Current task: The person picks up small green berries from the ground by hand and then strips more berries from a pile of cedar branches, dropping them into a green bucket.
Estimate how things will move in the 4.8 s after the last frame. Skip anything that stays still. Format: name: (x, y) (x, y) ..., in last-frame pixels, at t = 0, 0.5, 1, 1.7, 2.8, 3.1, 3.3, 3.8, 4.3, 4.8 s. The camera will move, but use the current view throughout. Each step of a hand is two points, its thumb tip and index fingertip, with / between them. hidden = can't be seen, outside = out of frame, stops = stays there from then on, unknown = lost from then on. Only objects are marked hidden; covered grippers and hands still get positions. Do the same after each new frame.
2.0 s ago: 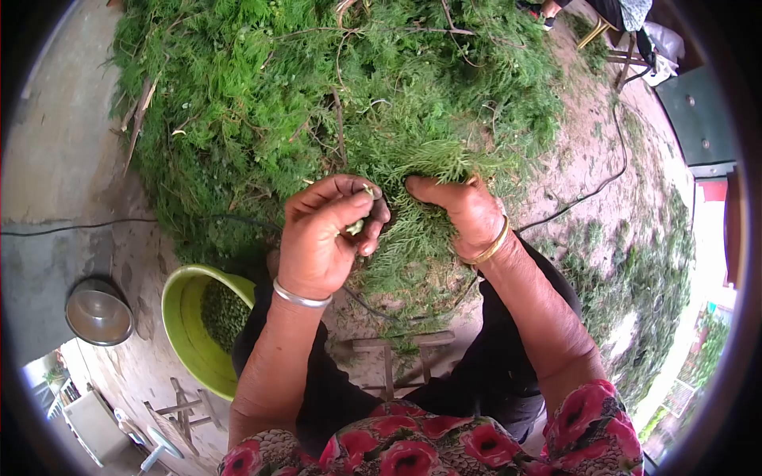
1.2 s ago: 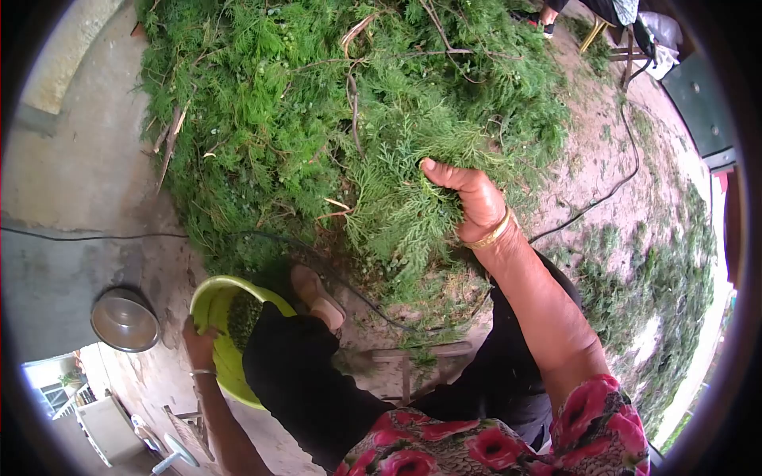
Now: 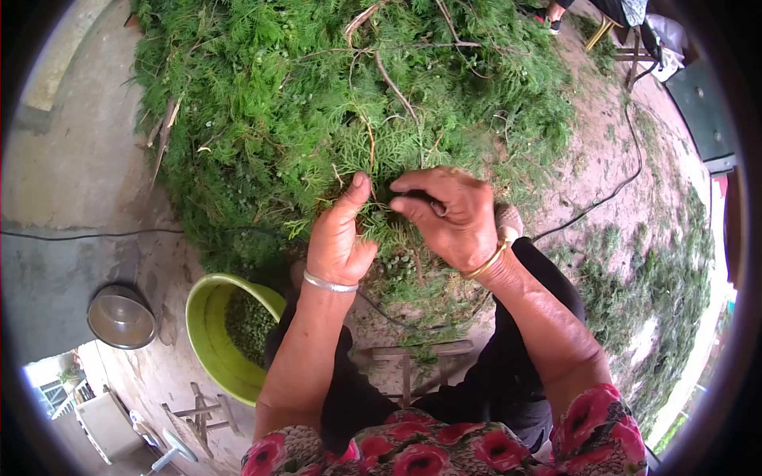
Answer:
green cedar sprig: (363, 184) (374, 184) (370, 201) (375, 206) (314, 188) (318, 120) (471, 146) (400, 219) (380, 224) (378, 233)
left hand: (355, 176)/(367, 166) (378, 183)/(390, 175) (351, 179)/(368, 170) (360, 180)/(379, 173) (289, 173)/(298, 159) (294, 84)/(301, 85) (468, 117)/(441, 73) (428, 218)/(408, 181) (412, 232)/(397, 187) (380, 208)/(387, 178)
right hand: (407, 198)/(406, 180) (409, 206)/(409, 191) (423, 176)/(413, 172) (418, 183)/(409, 178) (426, 200)/(414, 193) (455, 194)/(448, 190) (471, 186)/(466, 190) (531, 155)/(514, 141) (427, 213)/(427, 208) (418, 210)/(417, 199)

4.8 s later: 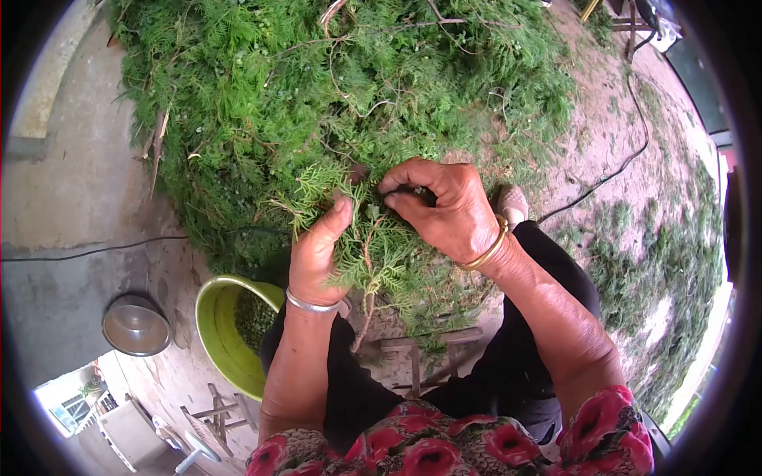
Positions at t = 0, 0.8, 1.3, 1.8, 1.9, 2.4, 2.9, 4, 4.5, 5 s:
green cedar sprig: (355, 228) (363, 215) (362, 212) (339, 189) (316, 131) hidden hidden hidden hidden hidden
handful of small green berries: hidden hidden hidden hidden hidden hidden (456, 166) (402, 201) (384, 211) (387, 217)
left hand: (353, 202)/(362, 170) (380, 228)/(376, 169) (378, 213)/(370, 176) (314, 159)/(317, 140) (295, 103)/(305, 88) (699, 205)/(695, 164) (409, 216)/(400, 190) (385, 211)/(385, 197) (373, 217)/(371, 211) (362, 209)/(363, 207)
right hand: (395, 201)/(393, 189) (410, 182)/(409, 177) (412, 152)/(413, 173) (445, 162)/(443, 164) (440, 150)/(439, 159) (514, 115)/(491, 129) (503, 121)/(441, 143) (407, 177)/(385, 179) (388, 204)/(384, 202) (386, 201)/(382, 202)

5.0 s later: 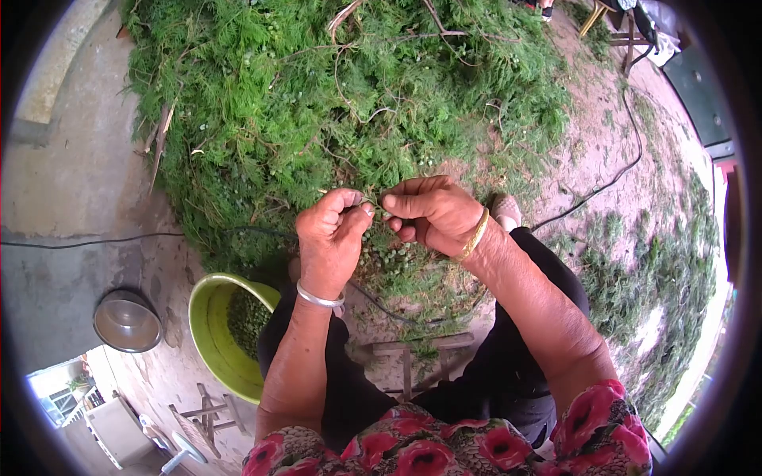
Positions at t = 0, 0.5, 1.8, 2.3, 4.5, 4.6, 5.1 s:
handful of small green berries: (387, 214) (431, 179) (438, 166) (377, 220) hidden hidden (410, 252)
left hand: (364, 207)/(364, 205) (395, 236)/(407, 215) (427, 265)/(432, 244) (353, 200)/(368, 204) (412, 264)/(407, 254) (411, 266)/(407, 255) (408, 243)/(416, 239)
right hand: (387, 199)/(383, 201) (429, 149)/(425, 158) (458, 128)/(424, 146) (398, 187)/(391, 208) unknown

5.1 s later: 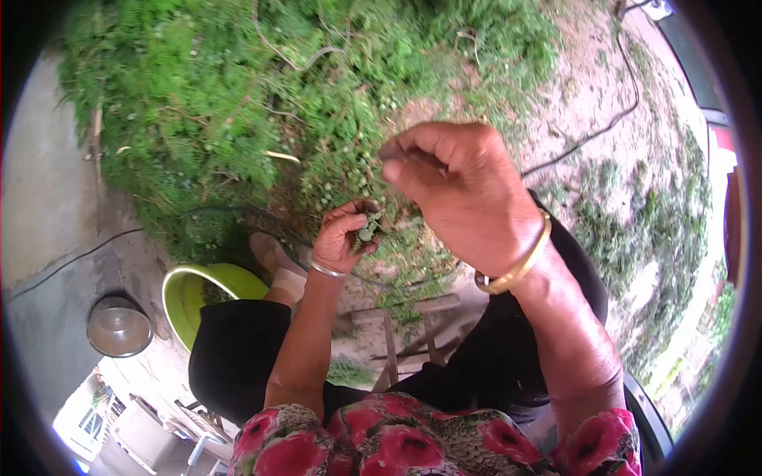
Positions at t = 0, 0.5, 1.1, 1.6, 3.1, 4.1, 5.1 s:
handful of small green berries: (368, 226) (292, 246) (275, 229) (260, 213) (292, 194) (304, 212) (295, 194)
left hand: (364, 216)/(374, 208) (273, 219)/(283, 198) (271, 219)/(286, 206) (227, 181)/(262, 180) (257, 171)/(297, 152) (261, 183)/(300, 178) (218, 165)/(292, 151)
right hand: (395, 167)/(394, 162) (318, 217)/(334, 221) (300, 204)/(308, 227) (308, 177)/(313, 175) (314, 217)/(310, 202) (310, 175)/(308, 166) (325, 221)/(327, 195)

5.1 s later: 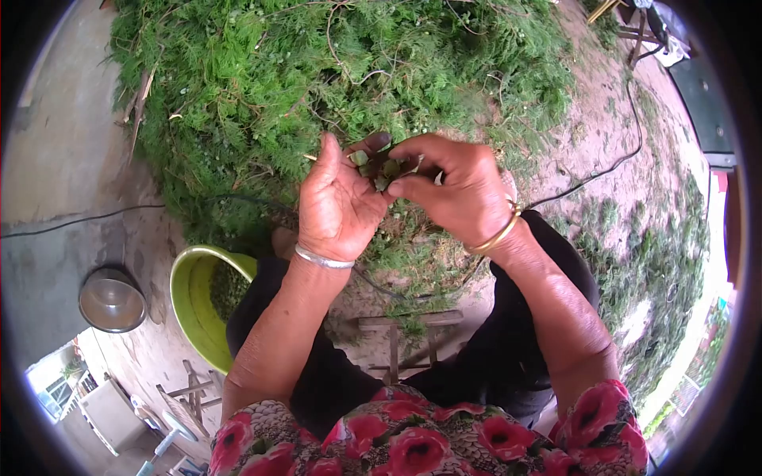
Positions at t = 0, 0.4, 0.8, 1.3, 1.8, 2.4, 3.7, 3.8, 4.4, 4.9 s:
handful of small green berries: (376, 169) (387, 172) (308, 184) hidden hidden hidden hidden hidden hidden hidden
small cluster of green berries: hidden hidden hidden hidden hidden hidden hidden (429, 236) (400, 234) (275, 222)
left hand: (320, 133)/(378, 137) (351, 142)/(380, 145) (290, 172)/(301, 162) (194, 294)/(175, 273) (383, 256)/(368, 248) (390, 273)/(385, 266) (433, 219)/(436, 215) (425, 216)/(430, 211) (386, 211)/(402, 202) (266, 211)/(272, 210)
right hand: (400, 190)/(403, 173) (408, 165)/(414, 165) (434, 236)/(430, 215) (436, 203)/(443, 178) (442, 202)/(449, 184) (434, 217)/(441, 189) (453, 238)/(457, 232) (455, 237)/(457, 233) (422, 241)/(421, 237) (460, 240)/(454, 239)

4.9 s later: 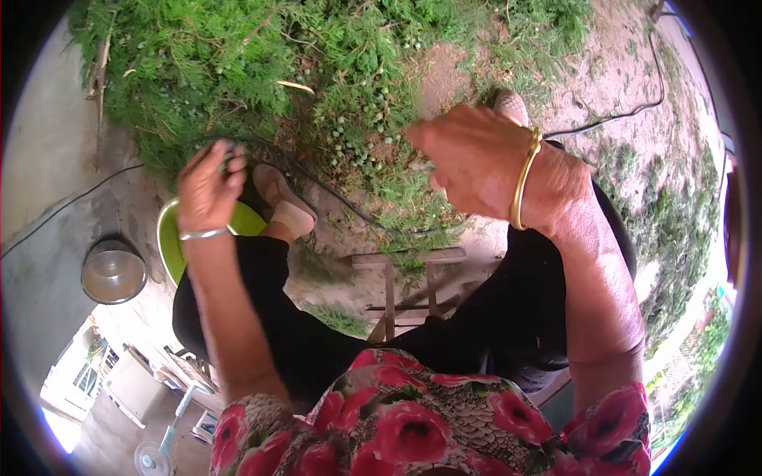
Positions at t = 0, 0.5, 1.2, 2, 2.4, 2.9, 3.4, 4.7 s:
clump of cedar bits with berries: hidden hidden (345, 141) (348, 134) (248, 118) (173, 187) (214, 151) (265, 130)
left hand: (216, 150)/(224, 148) (237, 182)/(223, 153) (363, 157)/(345, 128) (365, 145)/(358, 136) (224, 89)/(247, 78) (136, 140)/(174, 102) (177, 96)/(252, 61) (249, 76)/(284, 62)
right hand: (457, 169)/(448, 167) (465, 155)/(463, 134) (476, 171)/(460, 132) (443, 182)/(431, 145) (392, 150)/(387, 131) (146, 95)/(182, 89) (213, 15)/(231, 31) (278, 46)/(289, 39)

